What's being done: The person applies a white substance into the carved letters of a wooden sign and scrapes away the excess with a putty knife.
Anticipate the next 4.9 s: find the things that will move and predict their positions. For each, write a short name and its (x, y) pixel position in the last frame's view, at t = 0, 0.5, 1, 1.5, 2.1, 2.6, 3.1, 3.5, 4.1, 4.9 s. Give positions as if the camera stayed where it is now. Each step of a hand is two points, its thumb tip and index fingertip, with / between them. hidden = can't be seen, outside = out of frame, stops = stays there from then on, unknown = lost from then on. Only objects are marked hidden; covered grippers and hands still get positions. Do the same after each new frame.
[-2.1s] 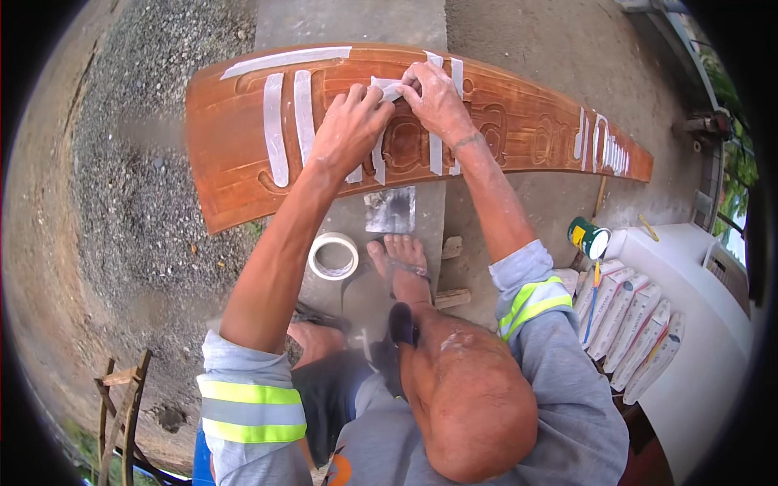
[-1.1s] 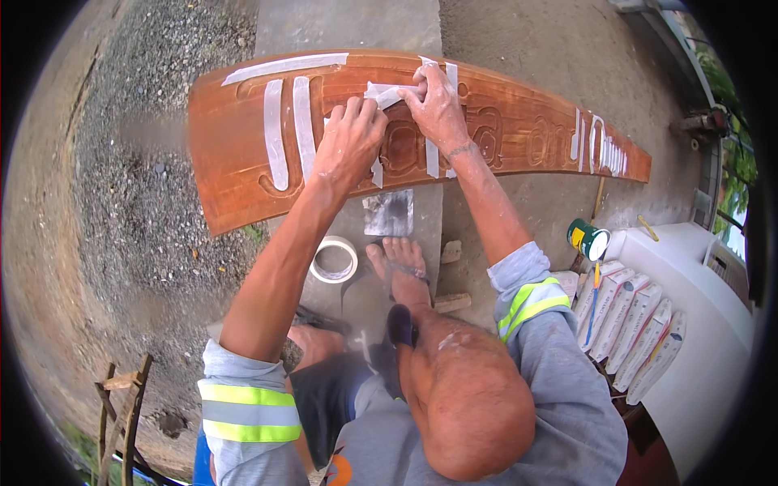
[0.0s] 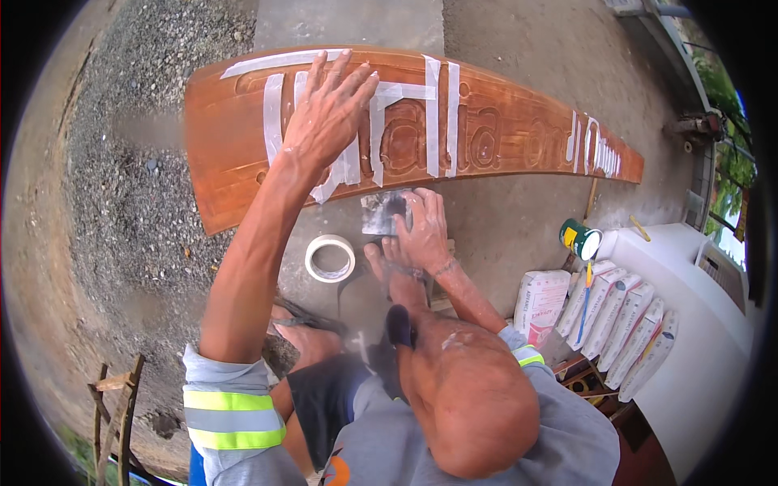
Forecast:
metal putty scraper blade: (387, 213) (395, 223) (406, 239) (414, 234) (429, 102) (426, 100) (425, 103) (420, 117) (436, 107) (434, 107)
left hand: (362, 103)/(373, 73) (402, 123)/(413, 94) (394, 98)/(398, 92) (399, 94)/(401, 91) (383, 101)/(398, 86) (385, 100)/(399, 92) (386, 100)/(395, 93) stops
right hand: (403, 217)/(409, 186) (410, 231)/(412, 214) (421, 248)/(411, 231) (420, 235)/(407, 220) (432, 103)/(417, 93) (432, 97)/(418, 90) (429, 100)/(414, 93) (427, 112)/(409, 96) (438, 104)/(422, 95) (437, 104)/(422, 93)

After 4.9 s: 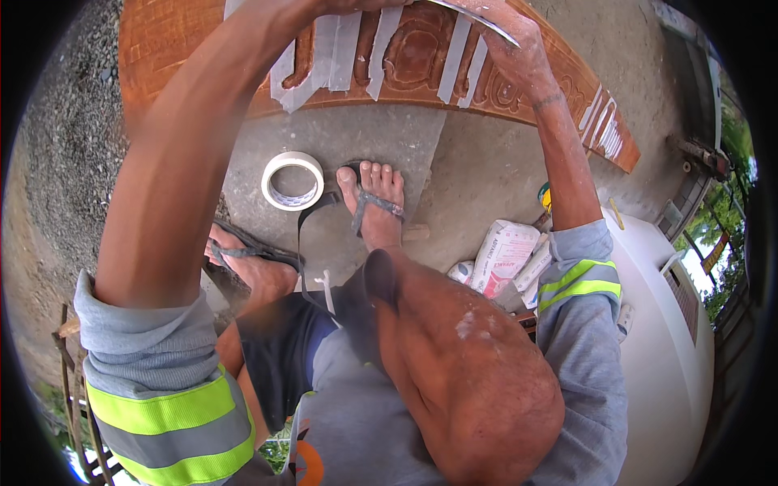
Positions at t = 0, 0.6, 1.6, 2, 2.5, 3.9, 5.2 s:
metal putty scraper blade: (475, 17) (468, 21) (469, 22) (465, 20) (496, 28) (472, 26) (456, 22)
left hand: outside (409, 0)/outside outside (410, 2)/outside outside outside outside
right hand: (472, 17)/outside (465, 24)/(449, 5) (466, 26)/(457, 4) (467, 24)/(456, 3) (484, 37)/(483, 23) (448, 22)/(434, 15) (436, 16)/(418, 12)

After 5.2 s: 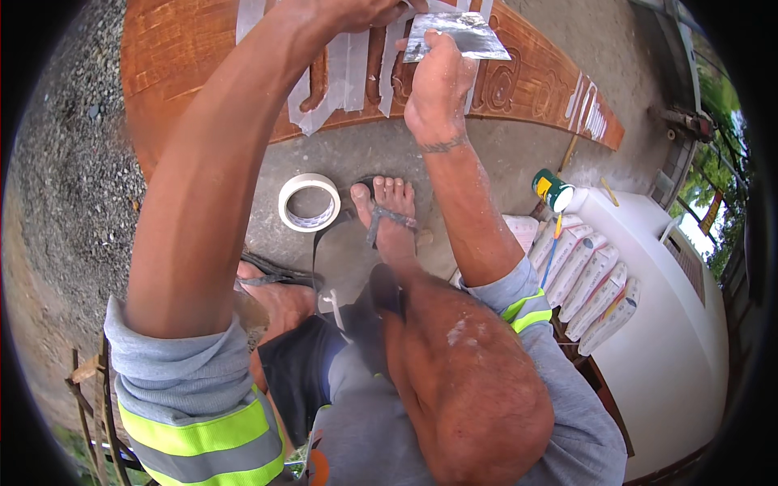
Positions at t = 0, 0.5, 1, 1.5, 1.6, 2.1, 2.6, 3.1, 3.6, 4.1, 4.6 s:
metal putty scraper blade: (455, 36) (454, 37) (455, 38) (451, 45) (452, 39) (448, 38) (450, 40) (453, 39) (443, 40) (447, 45) (440, 41)
right hand: (436, 32)/(417, 29) (430, 38)/(404, 46) (434, 42)/(411, 54) (426, 51)/(408, 61) (426, 46)/(409, 56) (419, 41)/(403, 50) (423, 50)/(409, 60) (429, 38)/(410, 46) (417, 43)/(403, 49) (425, 46)/(408, 59) (408, 46)/(396, 57)

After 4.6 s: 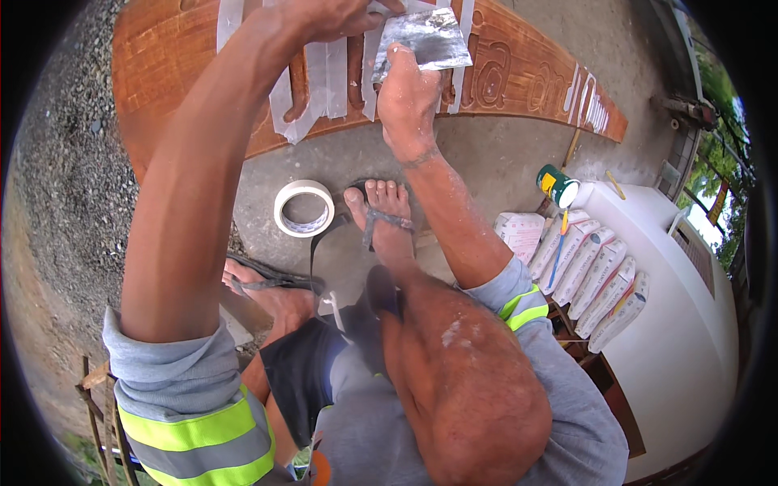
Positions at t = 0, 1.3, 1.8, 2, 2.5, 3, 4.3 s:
metal putty scraper blade: (423, 41) (438, 49) (430, 48) (434, 48) (443, 40) (443, 41) (453, 30)
right hand: (391, 49)/(381, 60) (444, 48)/(420, 21) (430, 51)/(414, 28) (436, 49)/(413, 21) (442, 43)/(422, 19) (441, 45)/(422, 20) (458, 40)/(442, 36)

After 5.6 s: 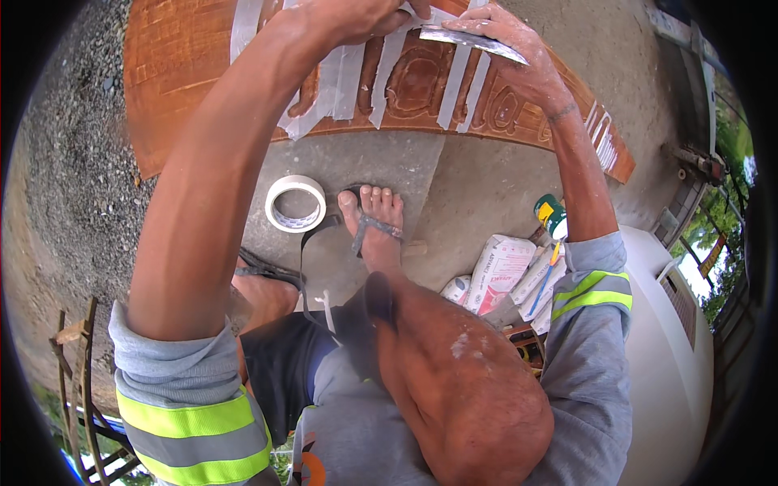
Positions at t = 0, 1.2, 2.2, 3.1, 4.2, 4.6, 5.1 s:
metal putty scraper blade: (474, 44) (462, 132) (385, 167) stops
left hand: (413, 19)/(415, 16) (423, 25)/(420, 15) (408, 18)/(408, 4) (395, 56)/(413, 18) (292, 146)/(300, 133) (60, 160)/(47, 142) (118, 127)/(121, 106)
right hand: (472, 41)/(458, 30) (462, 144)/(447, 122) (428, 26)/(438, 20) (439, 54)/(424, 16) (317, 144)/(303, 141) (367, 77)/(407, 34) (392, 73)/(411, 37)

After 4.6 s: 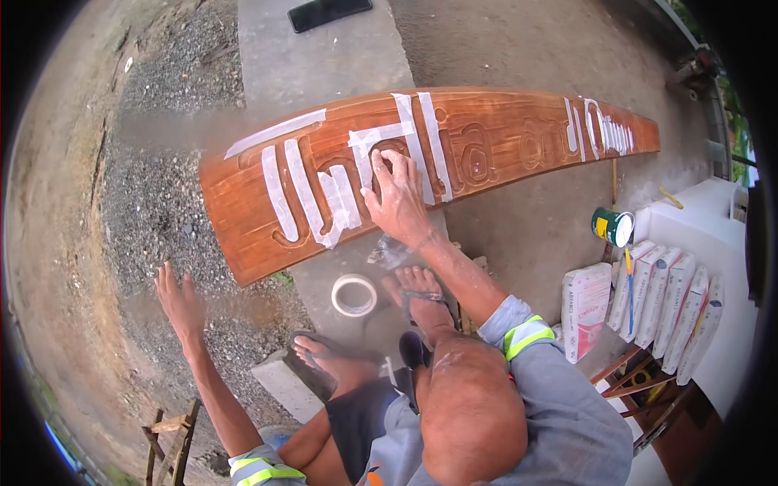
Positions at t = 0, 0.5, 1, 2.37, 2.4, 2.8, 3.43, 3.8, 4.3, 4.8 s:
roll of white masking tape: (354, 295) (354, 295) (354, 295) (354, 295) (354, 295) (358, 294) (345, 260) (356, 258) (334, 247) (334, 253)
left hand: (175, 274)/(161, 261) (217, 256)/(215, 243) (201, 259)/(209, 267) (326, 265)/(332, 255) (333, 269)/(338, 261) (382, 315)/(369, 302) (356, 299)/(349, 268) (365, 303)/(366, 273) (364, 284)/(356, 258) (360, 287)/(350, 250)
right hand: (367, 192)/(375, 154) (381, 183)/(379, 153) (371, 193)/(360, 162) (377, 295)/(375, 290) (378, 290)/(377, 285) (409, 250)/(411, 236) (381, 250)/(364, 232) (383, 245)/(366, 224) (372, 246)/(369, 232) (378, 235)/(377, 225)

